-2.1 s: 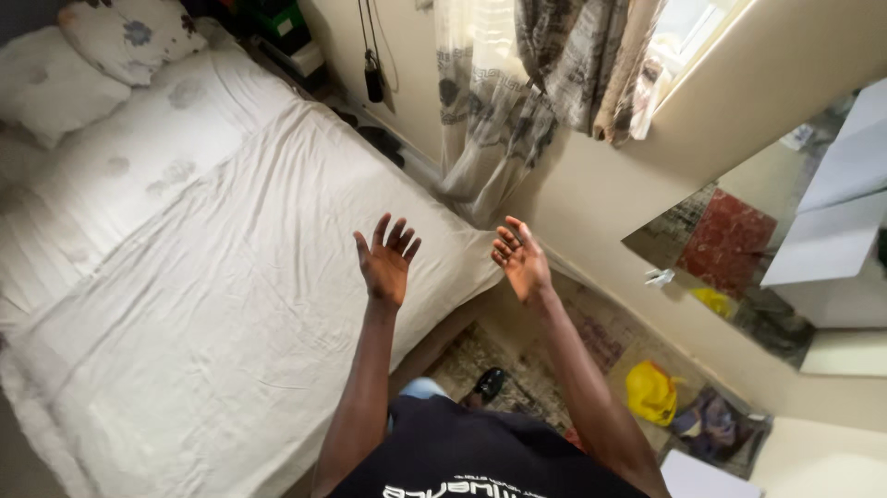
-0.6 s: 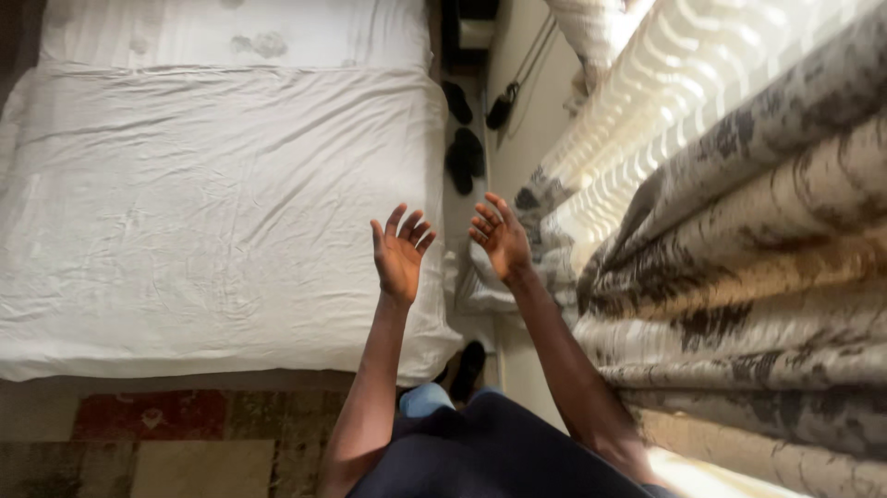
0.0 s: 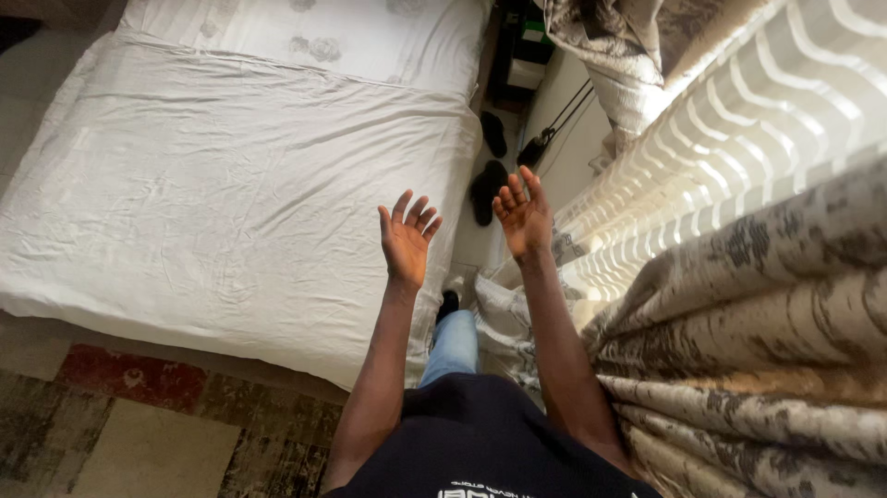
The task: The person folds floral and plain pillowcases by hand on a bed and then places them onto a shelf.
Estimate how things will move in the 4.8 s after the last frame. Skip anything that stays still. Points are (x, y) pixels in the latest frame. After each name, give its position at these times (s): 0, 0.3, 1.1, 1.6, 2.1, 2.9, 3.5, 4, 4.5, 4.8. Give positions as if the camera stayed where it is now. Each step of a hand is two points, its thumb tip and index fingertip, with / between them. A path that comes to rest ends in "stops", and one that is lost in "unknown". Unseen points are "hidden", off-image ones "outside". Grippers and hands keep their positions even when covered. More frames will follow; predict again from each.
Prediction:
white floral pillowcase: outside outside outside outside outside outside outside outside (392, 60) (372, 99)
left hand: (381, 207)/(411, 190) (382, 137)/(410, 122) (354, 36)/(380, 26) outside outside outside outside outside outside (368, 102)/(372, 109)
right hand: (537, 178)/(524, 167) (518, 105)/(506, 99) outside outside outside outside outside outside outside/(405, 19) (383, 18)/(381, 36)

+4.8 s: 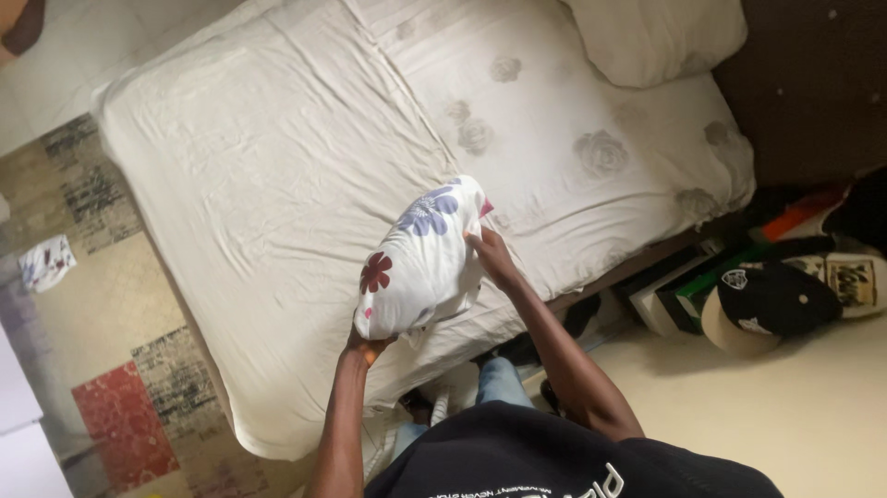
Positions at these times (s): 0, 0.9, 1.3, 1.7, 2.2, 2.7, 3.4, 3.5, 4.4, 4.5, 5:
white floral pillowcase: (420, 260) (273, 345) (229, 380) (217, 373) (175, 386) (60, 410) (47, 372) (56, 360) (103, 272) (108, 260) (146, 206)
left hand: (372, 299)/(384, 293) (197, 418)/(198, 395) (143, 460)/(152, 438) (150, 458)/(147, 445) (85, 441)/(100, 422) outside outside outside (1, 247)/(42, 231) (19, 232)/(59, 220) (62, 156)/(103, 154)
right hand: (468, 235)/(462, 237) (268, 312)/(270, 308) (215, 339)/(222, 334) (210, 344)/(218, 339) (152, 362)/(166, 353) (59, 396)/(82, 383) (39, 361)/(65, 345) (46, 349)/(73, 333) (136, 290)/(165, 285) (137, 283)/(165, 277) (181, 234)/(210, 233)

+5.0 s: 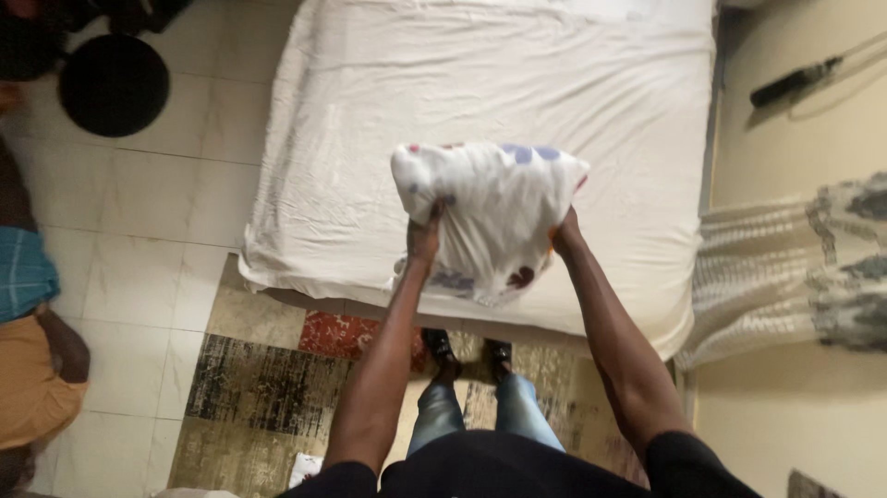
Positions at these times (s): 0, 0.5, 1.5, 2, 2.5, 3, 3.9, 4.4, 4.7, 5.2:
white floral pillowcase: (485, 214) (487, 196) (490, 182) (502, 191) (519, 187) (553, 255) (533, 282) (524, 295) (542, 309) (551, 316)
plain grey pillow: hidden hidden (492, 271) hidden hidden hidden (507, 287) (508, 288) (527, 303) (520, 314)
left hand: (443, 199)/(434, 195) (440, 214)/(424, 202) (435, 241)/(437, 241) (468, 230)/(470, 229) (470, 230)/(469, 226) (486, 239)/(459, 234) (458, 253)/(475, 254) (461, 247)/(469, 249) (473, 253)/(482, 249) (518, 304)/(534, 269)
right hand: (553, 182)/(543, 183) (547, 209)/(542, 215) (538, 240)/(537, 249) (491, 271)/(480, 274) (529, 238)/(523, 234) (567, 247)/(560, 232) (498, 310)/(525, 272) (524, 301)/(532, 293) (565, 317)/(560, 299) (514, 311)/(521, 293)

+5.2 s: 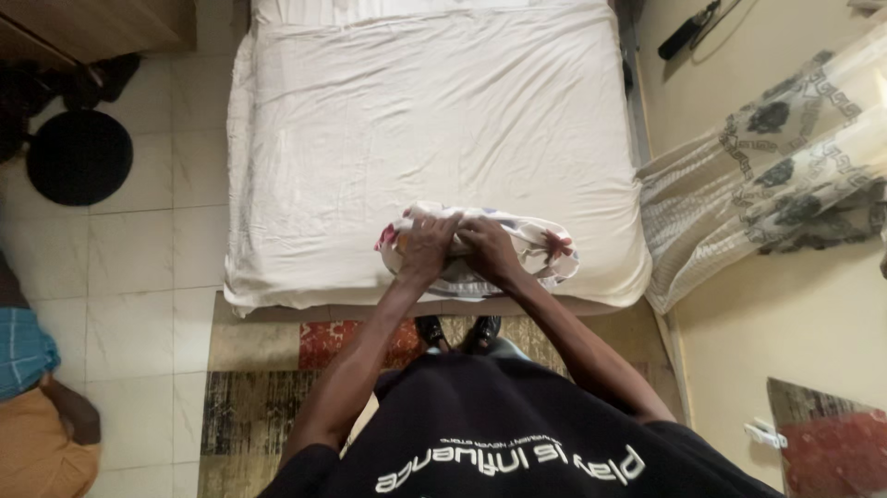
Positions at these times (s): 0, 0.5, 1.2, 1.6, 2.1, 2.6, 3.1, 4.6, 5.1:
white floral pillowcase: (485, 255) (441, 257) (461, 241) (463, 239) (482, 258) (463, 289) (452, 271) (429, 199) (435, 186)
plain grey pillow: (457, 257) (447, 252) (421, 256) (413, 245) (407, 236) (416, 241) (459, 232) (503, 226) (506, 251)
left hand: (455, 250)/(460, 216) (424, 261)/(430, 226) (418, 235)/(430, 220) (401, 223)/(411, 208) (395, 211)/(401, 205) (429, 215)/(440, 195) (420, 229)/(425, 208) (414, 237)/(383, 246) (412, 236)/(415, 235)
right hand: (455, 258)/(457, 242) (495, 246)/(494, 224) (499, 223)/(508, 194) (514, 207)/(515, 207) (513, 213)/(518, 210) (439, 231)/(445, 207) (507, 254)/(484, 191) (523, 192)/(535, 180) (561, 226)/(564, 211)

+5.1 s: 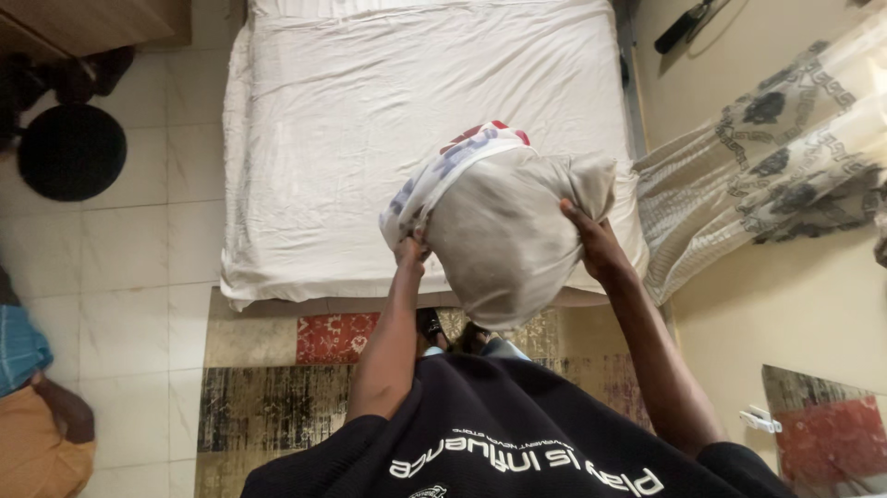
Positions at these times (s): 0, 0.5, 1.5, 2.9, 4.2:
white floral pillowcase: (437, 173) (432, 177) (406, 217) (402, 207) (370, 178)
plain grey pillow: (510, 232) (566, 251) (450, 214) stops
left hand: (414, 223)/(417, 222) (373, 176)/(379, 167) (396, 197)/(399, 204) (272, 177)/(269, 173) (232, 201)/(227, 184)
right hand: (565, 205)/(567, 193) (628, 214)/(627, 211) (527, 189)/(525, 193) (519, 166)/(528, 158) (504, 105)/(492, 81)

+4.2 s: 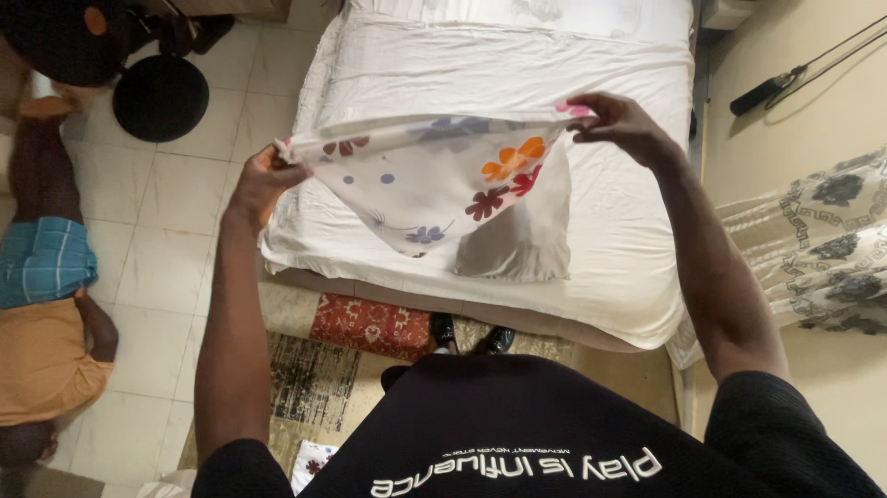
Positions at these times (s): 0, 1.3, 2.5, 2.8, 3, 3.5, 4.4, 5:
white floral pillowcase: (432, 173) (434, 185) (417, 102) (421, 139) (443, 209) (432, 227) (382, 242) (447, 182)
left hand: (305, 167)/(303, 151) (414, 171)/(388, 143) (327, 48)/(325, 26) (401, 183)/(403, 184) (403, 204)/(410, 216) (397, 215)/(368, 189) (377, 215)/(372, 209) (366, 161)/(360, 146)
right hand: (576, 130)/(568, 106) (452, 145)/(446, 133) (522, 47)/(504, 53) (472, 171)/(469, 167) (479, 189)/(479, 195) (477, 196)/(478, 191) (438, 234)/(423, 187) (489, 119)/(476, 112)

